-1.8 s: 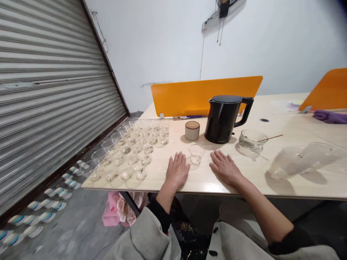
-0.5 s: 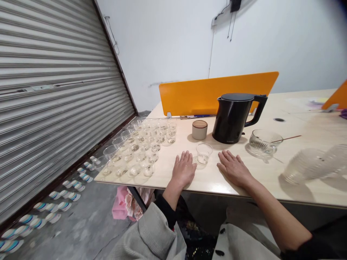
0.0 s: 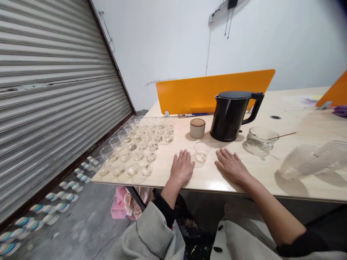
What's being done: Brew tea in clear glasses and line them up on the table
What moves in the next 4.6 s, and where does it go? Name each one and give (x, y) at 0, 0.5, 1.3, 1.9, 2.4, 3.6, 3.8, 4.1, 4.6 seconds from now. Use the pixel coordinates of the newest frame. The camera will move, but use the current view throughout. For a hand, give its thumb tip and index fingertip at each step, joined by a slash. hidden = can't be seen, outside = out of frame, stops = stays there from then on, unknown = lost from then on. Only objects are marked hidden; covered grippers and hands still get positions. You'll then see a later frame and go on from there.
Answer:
right hand: (217, 161)/(216, 152) (217, 161)/(217, 152) (217, 161)/(216, 152) (217, 161)/(216, 152) (217, 161)/(216, 153) (228, 153)/(230, 141) (262, 131)/(266, 123) (276, 124)/(285, 135) (293, 130)/(295, 134)

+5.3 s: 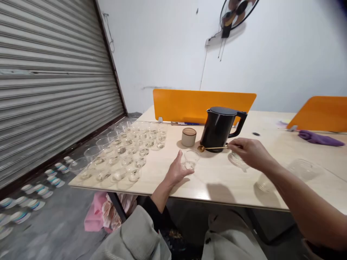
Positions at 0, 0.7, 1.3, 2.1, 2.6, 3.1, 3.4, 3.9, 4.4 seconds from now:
long gold spoon: (217, 148) (197, 157) (194, 156) (195, 158) (196, 157) (195, 161) (194, 162) (196, 157) (203, 156)
left hand: (194, 171)/(182, 150) (196, 166)/(187, 152) (196, 166)/(187, 152) (194, 166)/(187, 153) (194, 167)/(186, 156) (195, 168)/(186, 156) (194, 167)/(187, 155) (193, 166)/(186, 157) (194, 168)/(185, 153)
right hand: (230, 145)/(229, 150) (199, 152)/(202, 157) (198, 154)/(199, 157) (199, 157)/(201, 162) (200, 158)/(202, 164) (199, 159)/(202, 165) (198, 159)/(200, 166) (201, 155)/(204, 161) (211, 153)/(212, 160)

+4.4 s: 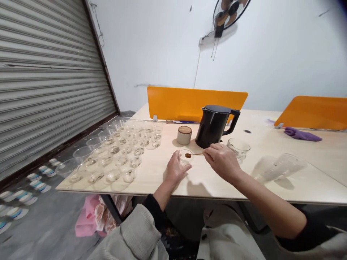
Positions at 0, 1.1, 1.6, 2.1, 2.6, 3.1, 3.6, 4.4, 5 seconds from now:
long gold spoon: (200, 154) (248, 147) (243, 151) stops
left hand: (190, 166)/(181, 152) (180, 160)/(171, 150) (174, 158)/(171, 153) (179, 171)/(177, 161) (178, 171)/(174, 161) (178, 170)/(174, 161) unknown
right hand: (207, 150)/(208, 158) (255, 143)/(257, 148) (245, 143)/(245, 140) (196, 169)/(197, 159) stops

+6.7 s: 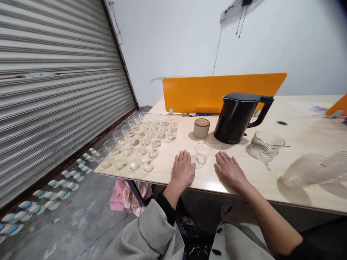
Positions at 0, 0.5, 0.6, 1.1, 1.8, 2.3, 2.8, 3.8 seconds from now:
clear plastic cup of tea: (202, 153) (202, 153) (202, 153) (202, 153) (202, 153) (202, 153) (202, 153) (172, 140)
right hand: (217, 163)/(216, 155) (216, 164)/(216, 155) (216, 164)/(216, 155) (217, 164)/(216, 155) (216, 164)/(216, 155) (216, 164)/(216, 155) (211, 163)/(214, 151) (170, 143)/(175, 137)

